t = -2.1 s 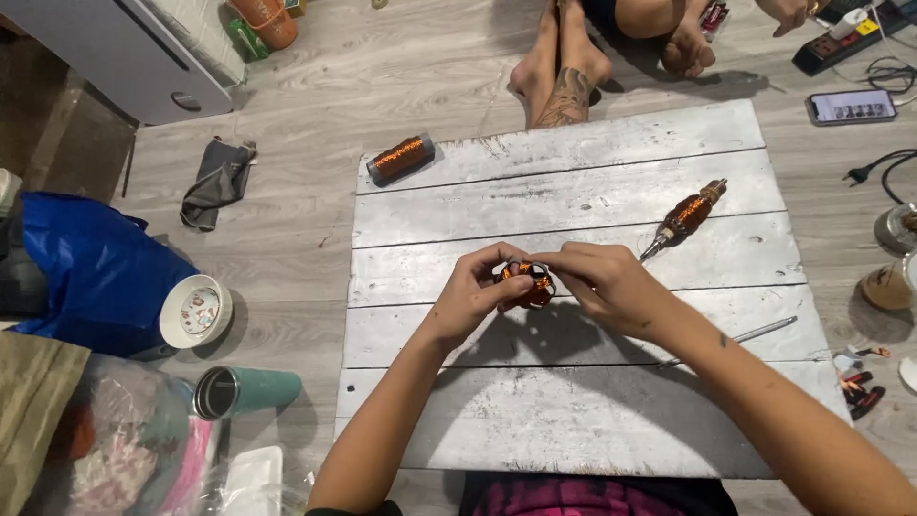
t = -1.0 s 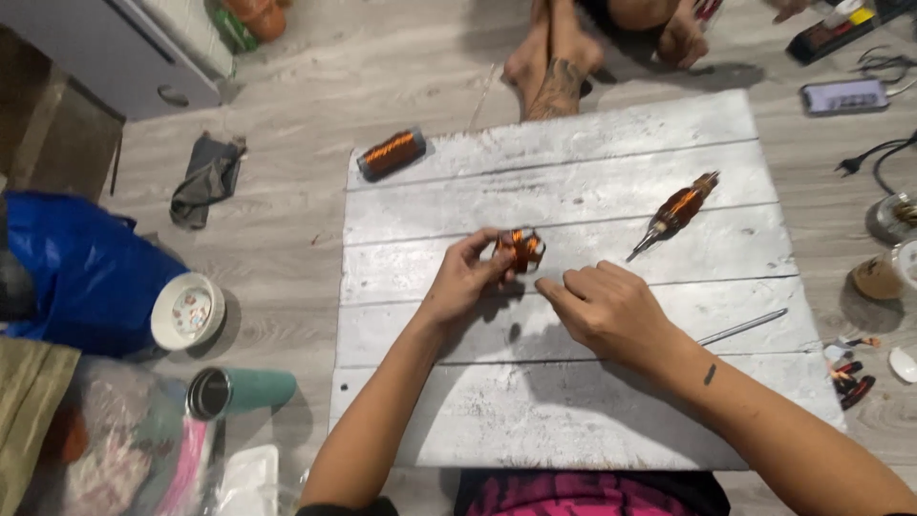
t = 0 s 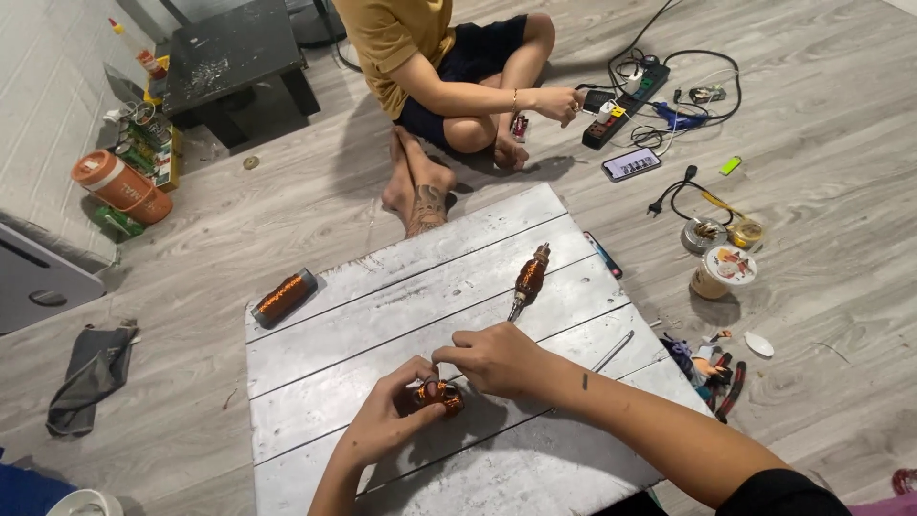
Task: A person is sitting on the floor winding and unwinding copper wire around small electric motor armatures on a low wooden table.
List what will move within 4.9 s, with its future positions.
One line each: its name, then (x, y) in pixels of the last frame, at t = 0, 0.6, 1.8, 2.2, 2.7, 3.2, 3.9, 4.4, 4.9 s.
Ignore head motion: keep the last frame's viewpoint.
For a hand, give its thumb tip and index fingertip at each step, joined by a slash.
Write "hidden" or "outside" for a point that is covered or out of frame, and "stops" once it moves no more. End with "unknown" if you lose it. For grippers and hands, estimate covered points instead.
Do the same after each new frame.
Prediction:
small copper-wound armature with open slots: (440, 397) (406, 344) (432, 384) (439, 388) (401, 350) (411, 343) (397, 341) (440, 371) (403, 341)
left hand: (446, 411)/(437, 396) (401, 351)/(400, 341) (438, 390)/(441, 385) (430, 382)/(434, 388) (391, 352)/(393, 346) (418, 347)/(412, 338) (392, 345)/(391, 343) (444, 377)/(440, 369) (398, 345)/(395, 344)
right hand: (470, 361)/(440, 357) (446, 377)/(449, 378) (457, 347)/(448, 344) (456, 351)/(442, 348) (441, 371)/(434, 369) (448, 354)/(432, 355) (440, 385)/(431, 381) (451, 334)/(449, 337) (445, 378)/(439, 377)

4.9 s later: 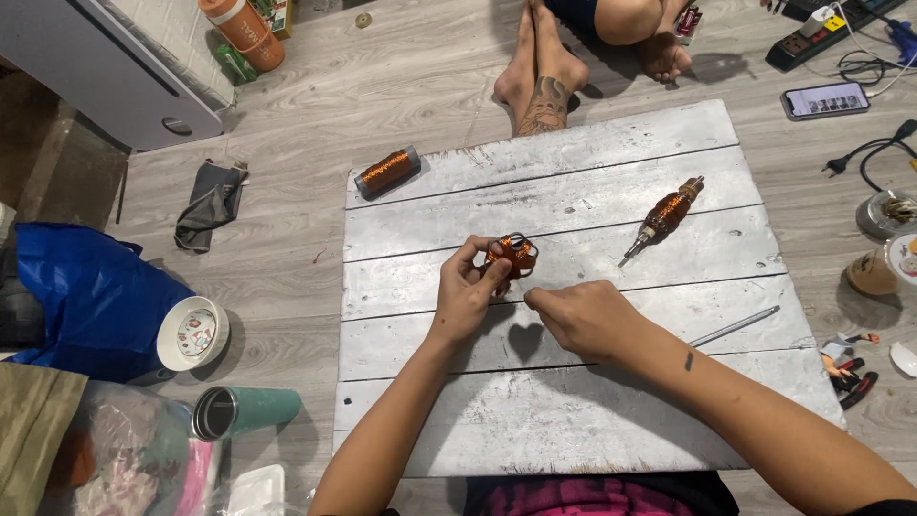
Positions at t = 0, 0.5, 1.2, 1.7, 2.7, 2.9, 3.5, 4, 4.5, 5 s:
small copper-wound armature with open slots: (512, 257) (541, 290) (506, 254) (550, 297) (533, 275) (547, 291) (518, 267) (537, 285) (526, 279) (516, 263)
left hand: (506, 260)/(501, 257) (545, 297)/(539, 286) (505, 259)/(499, 256) (550, 303)/(545, 292) (540, 284)/(533, 275) (553, 295)/(545, 286) (514, 273)/(507, 271) (540, 293)/(534, 284) (523, 284)/(516, 279) (516, 267)/(513, 263)
right hand: (543, 304)/(535, 301) (569, 259)/(562, 262) (542, 309)/(538, 308) (578, 249)/(570, 252) (564, 281)/(551, 279) (572, 264)/(562, 261) (548, 317)/(546, 313) (566, 269)/(562, 272) (555, 274)/(555, 278) (534, 324)/(541, 328)

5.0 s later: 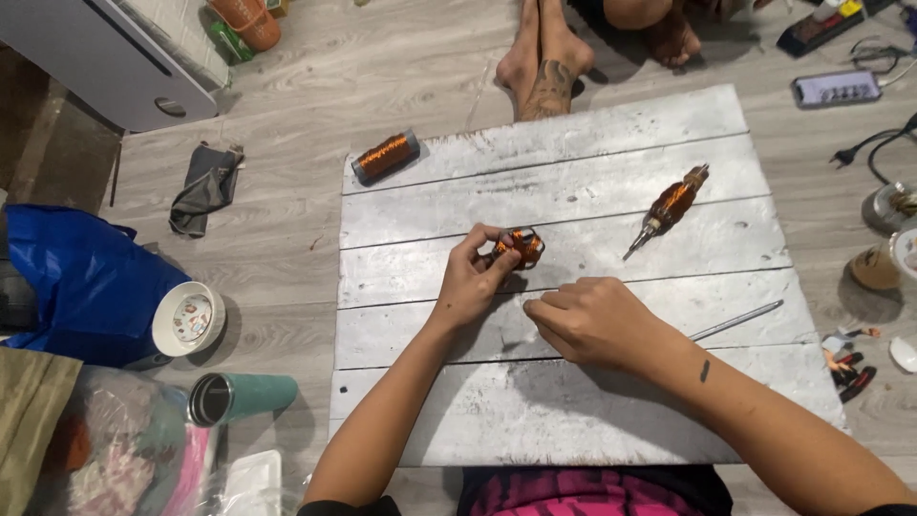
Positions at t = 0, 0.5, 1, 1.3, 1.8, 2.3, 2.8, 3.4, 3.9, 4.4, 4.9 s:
small copper-wound armature with open slots: (519, 249) (552, 277) (530, 253) (513, 238) (554, 276) (517, 245) (537, 268) (532, 256) (525, 241) (563, 277) (518, 232)
left hand: (520, 253)/(516, 249) (554, 282)/(549, 272) (525, 258)/(521, 253) (510, 239)/(504, 236) (554, 283)/(550, 274) (509, 250)/(509, 246) (543, 270)/(540, 262) (525, 261)/(518, 256) (522, 244)/(519, 237) (557, 282)/(553, 272) (509, 236)/(504, 230)
right hand: (537, 312)/(543, 315) (582, 238)/(573, 236) (556, 277)/(562, 273) (542, 299)/(534, 291) (577, 238)/(565, 242) (546, 284)/(543, 286) (558, 253)/(547, 253) (561, 258)/(560, 269) (550, 271)/(544, 279) (583, 227)/(575, 230) (544, 282)/(545, 287)

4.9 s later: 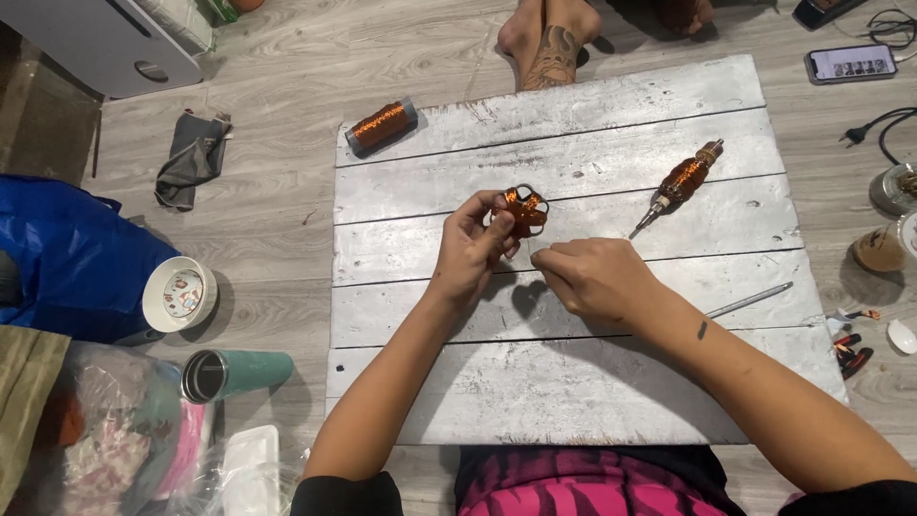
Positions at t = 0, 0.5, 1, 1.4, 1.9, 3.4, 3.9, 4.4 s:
small copper-wound armature with open slots: (520, 212) (543, 245) (541, 263) (529, 245) (506, 214) (402, 160) (476, 158) (505, 220)
left hand: (511, 216)/(506, 209) (551, 251)/(548, 239) (551, 276)/(550, 255) (538, 258)/(534, 232) (513, 225)/(501, 208) (396, 164)/(397, 142) (478, 155)/(469, 150) (508, 236)/(509, 196)
right hand: (547, 265)/(548, 269) (568, 247)/(561, 245) (578, 232)/(570, 234) (573, 228)/(568, 235) (557, 216)/(555, 219) (494, 189)/(496, 90) (495, 205)/(496, 214) (521, 250)/(524, 243)

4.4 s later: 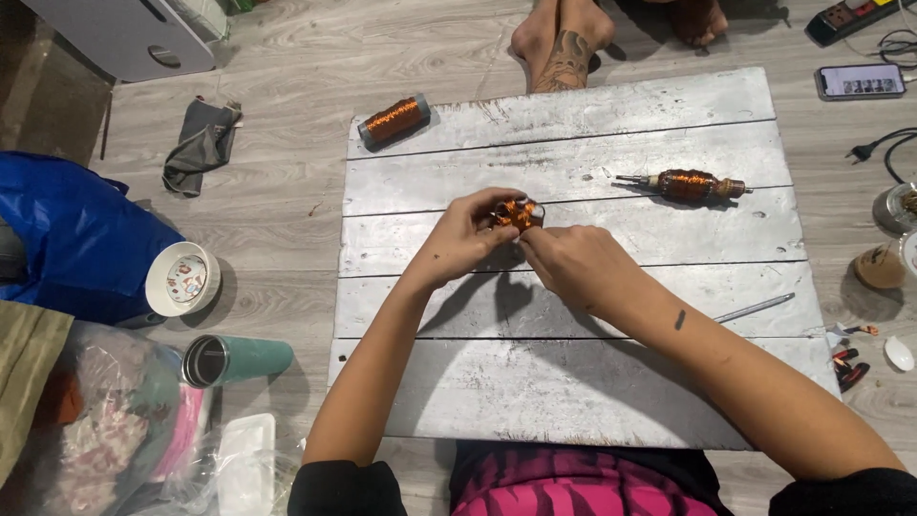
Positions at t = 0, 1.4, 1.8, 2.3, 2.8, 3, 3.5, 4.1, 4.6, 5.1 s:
small copper-wound armature with open slots: (516, 216) (534, 242) (533, 241) (527, 224) (512, 187) (516, 196) (550, 253) (521, 184) (538, 237) (523, 212)
left hand: (519, 233)/(521, 193) (540, 263)/(530, 217) (534, 259)/(528, 215) (529, 244)/(521, 200) (514, 202)/(498, 167) (519, 211)/(506, 175) (550, 273)/(546, 234) (520, 204)/(501, 166) (535, 254)/(531, 220) (521, 231)/(508, 193)
right hand: (531, 247)/(534, 240) (566, 200)/(558, 207) (582, 177)/(573, 183) (572, 228)/(557, 207) (552, 250)/(542, 244) (552, 246)/(545, 246) (569, 209)/(561, 217) (549, 260)/(542, 255) (559, 204)/(550, 204) (553, 251)/(549, 255)

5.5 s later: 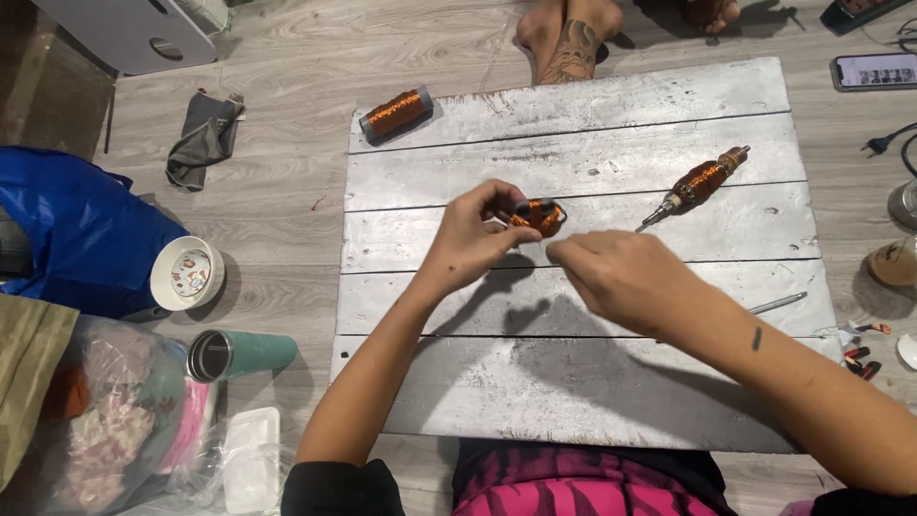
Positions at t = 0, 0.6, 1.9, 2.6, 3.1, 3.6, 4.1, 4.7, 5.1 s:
small copper-wound armature with open slots: (534, 218) (559, 255) (536, 218) (561, 267) (534, 226) (565, 264) (543, 244) (545, 250) (575, 279)
left hand: (538, 235)/(525, 204) (555, 272)/(545, 231) (537, 237)/(520, 204) (559, 287)/(548, 253) (532, 242)/(518, 218) (562, 282)/(551, 254) (541, 261)/(529, 229) (551, 269)/(537, 241) (573, 302)/(565, 266)
right hand: (564, 253)/(559, 257) (563, 184)/(550, 184) (569, 259)/(560, 257) (580, 203)/(582, 209) (565, 276)/(570, 273) (575, 233)/(573, 234) (577, 273)/(577, 260) (574, 249)/(567, 246) (585, 219)/(584, 223)

